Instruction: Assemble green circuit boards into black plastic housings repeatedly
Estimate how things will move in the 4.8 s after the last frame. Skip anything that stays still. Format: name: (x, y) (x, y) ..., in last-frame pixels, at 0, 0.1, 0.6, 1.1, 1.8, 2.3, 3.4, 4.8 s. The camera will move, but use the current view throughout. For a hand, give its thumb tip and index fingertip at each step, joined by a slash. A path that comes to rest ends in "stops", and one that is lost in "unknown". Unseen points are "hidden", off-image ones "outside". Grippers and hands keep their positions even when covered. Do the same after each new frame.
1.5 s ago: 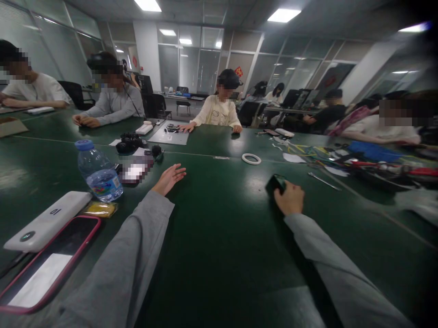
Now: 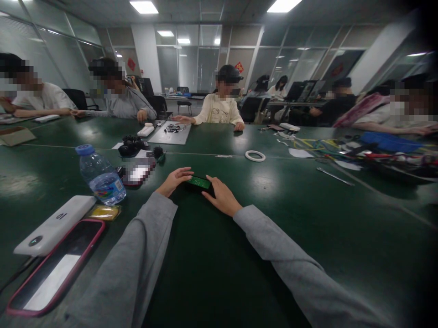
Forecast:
right hand: (204, 194)/(206, 176) (203, 193)/(206, 177) (207, 192)/(208, 178) (207, 190)/(210, 176) (211, 184)/(211, 179) (212, 184)/(212, 178) (211, 186)/(212, 177) (206, 190)/(206, 175)

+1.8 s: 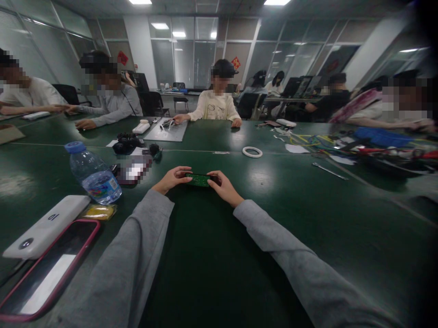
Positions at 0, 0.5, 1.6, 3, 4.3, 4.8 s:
green circuit board: (198, 180) (198, 180) (198, 180) (194, 180) (189, 177) (188, 177)
left hand: (190, 180)/(191, 169) (190, 181)/(190, 168) (189, 180)/(190, 167) (188, 177)/(189, 168) (182, 173)/(182, 172) (183, 173)/(182, 172)
right hand: (209, 181)/(208, 175) (210, 181)/(209, 174) (208, 183)/(209, 174) (203, 187)/(203, 172) (171, 219)/(154, 215) unknown

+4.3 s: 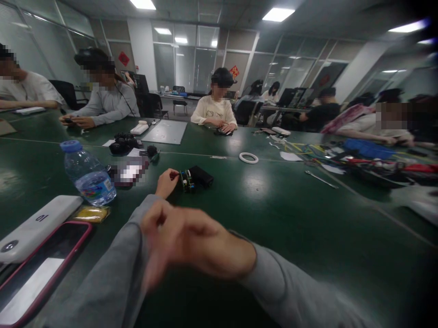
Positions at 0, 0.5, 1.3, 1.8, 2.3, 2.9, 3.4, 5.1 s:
green circuit board: (186, 180) (185, 180) (187, 181) (186, 181) (179, 180) (173, 178) (172, 176) (176, 183)
black plastic housing: (201, 176) (201, 176) (201, 176) (202, 178) (204, 176) (203, 177) (203, 178) (358, 216)
left hand: (179, 177)/(178, 175) (179, 176)/(178, 175) (182, 173)/(180, 170) (184, 176)/(181, 171) (176, 173)/(178, 168) (172, 171)/(172, 168) (170, 171)/(169, 166) (170, 177)/(174, 171)

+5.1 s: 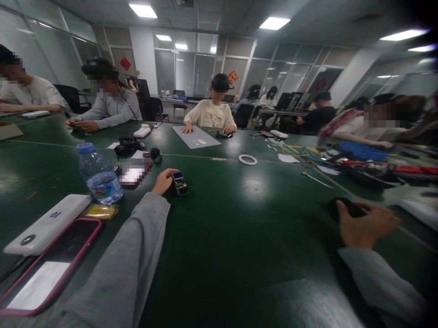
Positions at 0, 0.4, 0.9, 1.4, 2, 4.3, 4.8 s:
green circuit board: (180, 183) (186, 183) (193, 178) (203, 179) (193, 184) hidden hidden
black plastic housing: (348, 210) (349, 212) (349, 212) (349, 212) (349, 212) (349, 212) (292, 194)
left hand: (174, 177)/(178, 172) (180, 182)/(183, 175) (183, 178)/(185, 175) (193, 175)/(197, 171) (190, 173)/(198, 176) (185, 169)/(194, 171) (187, 169)/(194, 172)
right hand: (326, 199)/(327, 199) (202, 192)/(206, 182) (195, 180)/(197, 174) (207, 175)/(198, 178) (196, 181)/(191, 181) unknown

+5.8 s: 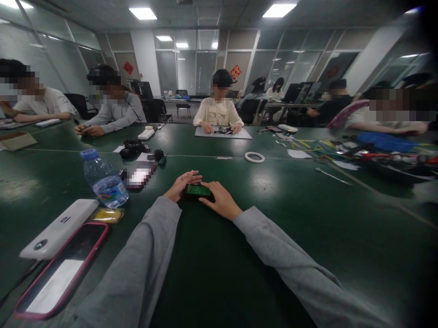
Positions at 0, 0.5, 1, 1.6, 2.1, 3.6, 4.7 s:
green circuit board: (198, 190) (200, 184) (200, 184) (200, 189) (200, 187) (207, 185) (198, 186)
black plastic housing: (198, 192) (203, 186) (202, 186) (202, 190) (201, 191) (209, 186) (204, 186)
left hand: (193, 172)/(198, 172) (197, 179)/(199, 172) (198, 183)/(200, 173) (197, 186)/(202, 176) (197, 183)/(200, 174) (199, 181)/(201, 174) (194, 171)/(209, 176)
right hand: (201, 200)/(201, 185) (211, 189)/(214, 179) (212, 188)/(211, 180) (204, 196)/(208, 181) (203, 199)/(208, 184) (211, 187)/(211, 180) (202, 197)/(205, 180)

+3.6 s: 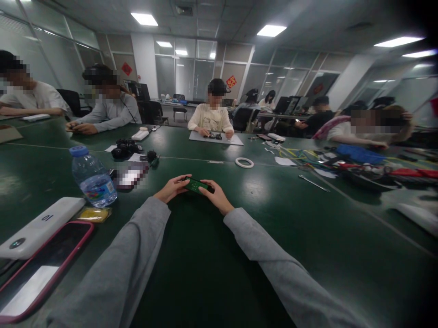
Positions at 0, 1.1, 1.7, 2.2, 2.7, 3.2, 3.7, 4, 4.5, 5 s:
black plastic housing: (199, 187) (194, 187) (200, 182) (207, 178) (203, 179) (201, 183) (200, 184) (202, 183) (202, 184) (200, 187)
left hand: (189, 181)/(192, 175) (185, 172)/(200, 177) (188, 172)/(201, 176) (181, 172)/(194, 176) (183, 172)/(196, 176) (184, 174)/(195, 177) (193, 175)/(198, 177) stops
right hand: (201, 188)/(202, 181) (192, 197)/(195, 181) (202, 188)/(204, 175) (210, 183)/(211, 170) (203, 190)/(204, 173) (200, 198)/(201, 173) (200, 198)/(200, 174) (200, 198)/(200, 174) (200, 199)/(200, 175) (200, 202)/(199, 179)

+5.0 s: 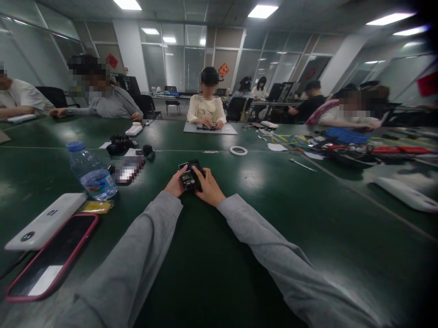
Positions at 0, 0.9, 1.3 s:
black plastic housing: (196, 175) (206, 174) (204, 174)
left hand: (188, 167)/(194, 167) (185, 166)/(190, 165) (181, 165)/(185, 166)
right hand: (197, 189)/(195, 167) (207, 173)/(210, 167) (204, 176)/(210, 168)

